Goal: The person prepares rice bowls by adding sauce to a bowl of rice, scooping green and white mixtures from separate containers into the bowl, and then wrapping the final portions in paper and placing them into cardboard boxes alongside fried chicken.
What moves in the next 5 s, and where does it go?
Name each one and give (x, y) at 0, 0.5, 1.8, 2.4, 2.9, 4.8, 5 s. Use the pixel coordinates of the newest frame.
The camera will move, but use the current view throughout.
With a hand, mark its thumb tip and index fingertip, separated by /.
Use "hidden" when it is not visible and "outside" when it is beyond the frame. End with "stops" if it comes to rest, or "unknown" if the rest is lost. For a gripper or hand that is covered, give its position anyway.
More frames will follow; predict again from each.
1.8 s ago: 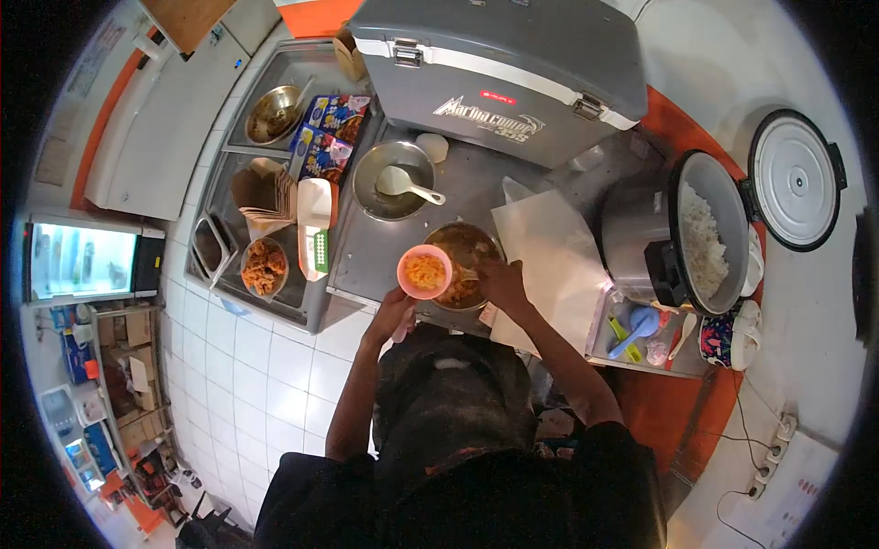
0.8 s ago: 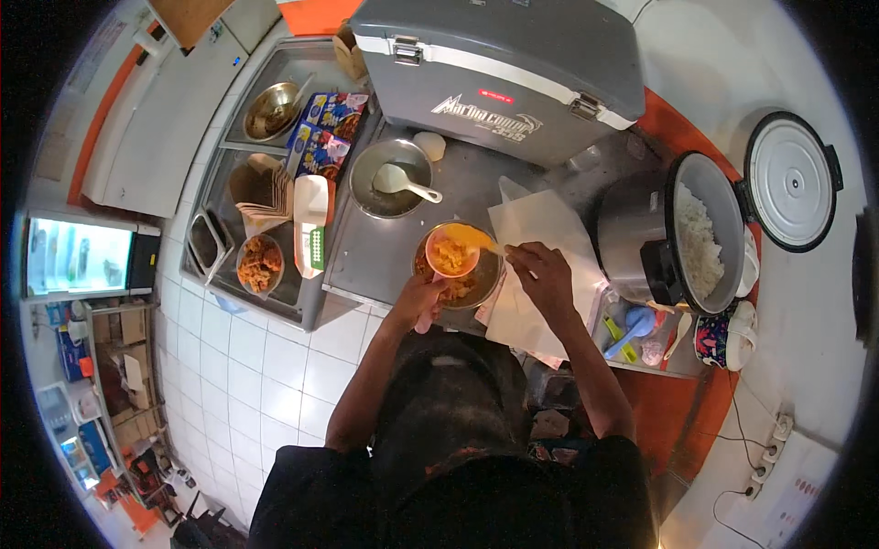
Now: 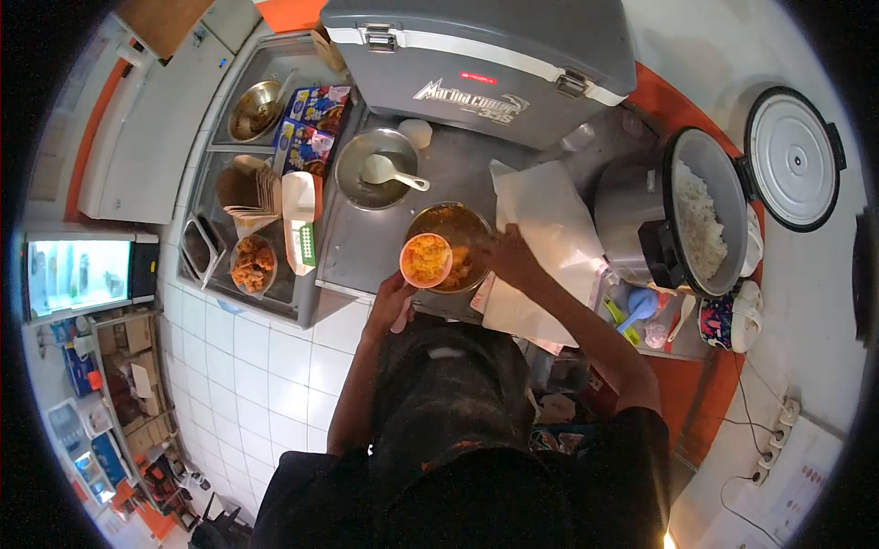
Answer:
pink plastic scoop mold: (424, 264) (418, 254) (441, 253) (415, 266) (408, 258) (427, 258) (431, 257)
orange-stained rice paddle: (463, 257) (456, 272) (459, 236) (454, 246) (460, 262) (455, 234) (449, 251)
round portion of orange sauced rice: (426, 259) (419, 249) (441, 251) (415, 263) (409, 254) (429, 254) (432, 253)
left hand: (415, 281)/(418, 275) (413, 277)/(417, 274) (437, 275)/(441, 275) (409, 290)/(415, 286) (408, 283)/(413, 277) (425, 279)/(432, 278) (427, 279)/(432, 283)
right hand: (484, 260)/(475, 256) (471, 282)/(467, 272) (497, 254)/(493, 239) (456, 243)/(452, 234) (472, 257)/(473, 254) (487, 264)/(486, 252) (485, 257)/(484, 256)

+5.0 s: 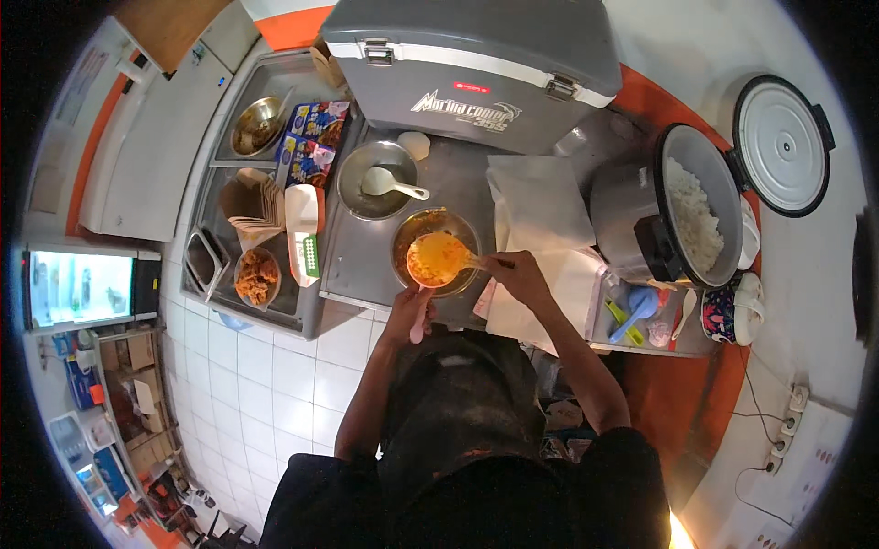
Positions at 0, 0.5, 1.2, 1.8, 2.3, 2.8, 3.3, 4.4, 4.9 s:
pink plastic scoop mold: (431, 265) (432, 266) (430, 268) (394, 270) (407, 273) (503, 274) (494, 280) (540, 290) (554, 289)
orange-stained rice paddle: (449, 255) (446, 248) (440, 263) (448, 238) stops
round portion of orange sauced rice: (433, 261) (433, 262) (432, 263) (399, 266) (416, 270) (512, 271) (503, 278) hidden hidden
left hand: (429, 286)/(434, 290) (425, 287)/(429, 291) (426, 288)/(426, 292) (401, 295)/(403, 298) (418, 300)/(421, 301) (506, 299)/(505, 298) (498, 307)/(497, 302) (506, 323)/(508, 304) (500, 327)/(504, 302)
right hand: (484, 261)/(483, 261) (481, 251)/(483, 244) (467, 270)/(472, 267) (480, 250)/(475, 236) (555, 264)/(552, 254) (525, 317)/(539, 288) (533, 304)/(549, 276) (543, 292)/(557, 285) (558, 294)/(571, 291)

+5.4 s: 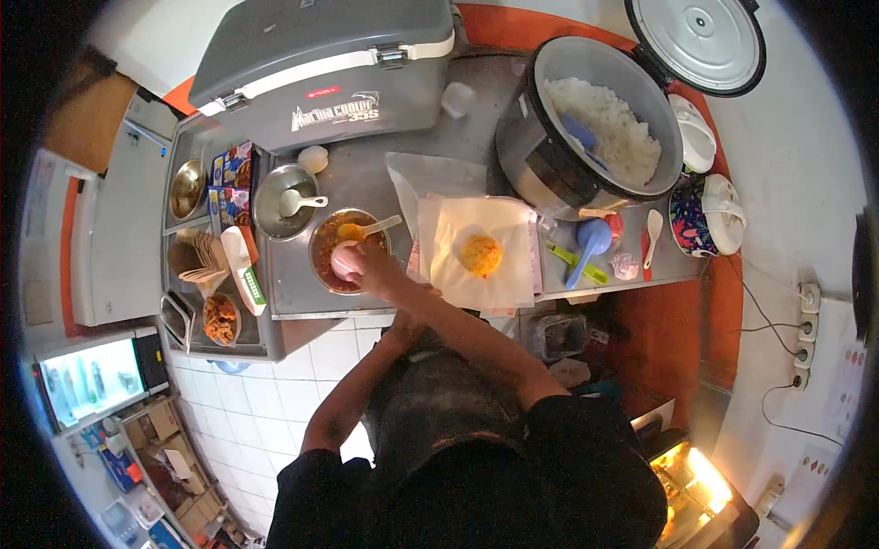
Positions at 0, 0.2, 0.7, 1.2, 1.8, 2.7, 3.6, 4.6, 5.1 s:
left hand: (438, 309)/(438, 296) (434, 310)/(434, 304) (425, 259)/(420, 255) (491, 301)/(484, 261) (492, 302)/(482, 258) (436, 237)/(444, 224) (462, 290)/(475, 257) (452, 290)/(447, 266) (437, 271)/(441, 268)
right hand: (348, 274)/(346, 246) (467, 297)/(470, 268) (506, 258)/(508, 249) (486, 232)/(489, 213) (480, 229)/(477, 210) (487, 224)/(485, 208) (501, 258)/(515, 239) (492, 278)/(491, 263) (486, 264)/(483, 260)

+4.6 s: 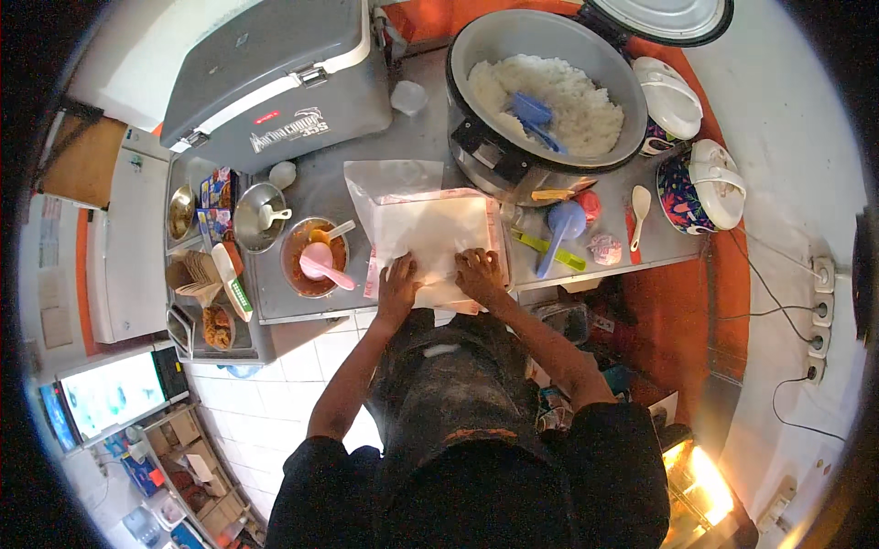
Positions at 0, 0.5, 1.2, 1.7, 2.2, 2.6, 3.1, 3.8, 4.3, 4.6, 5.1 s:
white wrapping paper sheet: (437, 264) (431, 257) (436, 259) (438, 260) (439, 258) (441, 247) (439, 254) (461, 311) (448, 352) (401, 432) (442, 537)
left hand: (421, 286)/(414, 262) (406, 268)/(410, 265) (415, 263)/(413, 260) (415, 270)/(414, 262) (417, 267)/(416, 265) (420, 260)/(418, 257) (417, 267)/(416, 264) (417, 296)/(409, 297) (396, 349)/(403, 343) (396, 420)/(397, 413) (446, 527)/(459, 535)
right hand: (462, 272)/(459, 256) (455, 258)/(453, 254) (459, 254)/(465, 251) (460, 255)/(459, 249) (465, 257)/(464, 250) (463, 237)/(464, 235) (460, 259)/(459, 256) (517, 312)/(510, 290) (474, 347)/(480, 311) (433, 436)/(425, 404) outside/(463, 540)

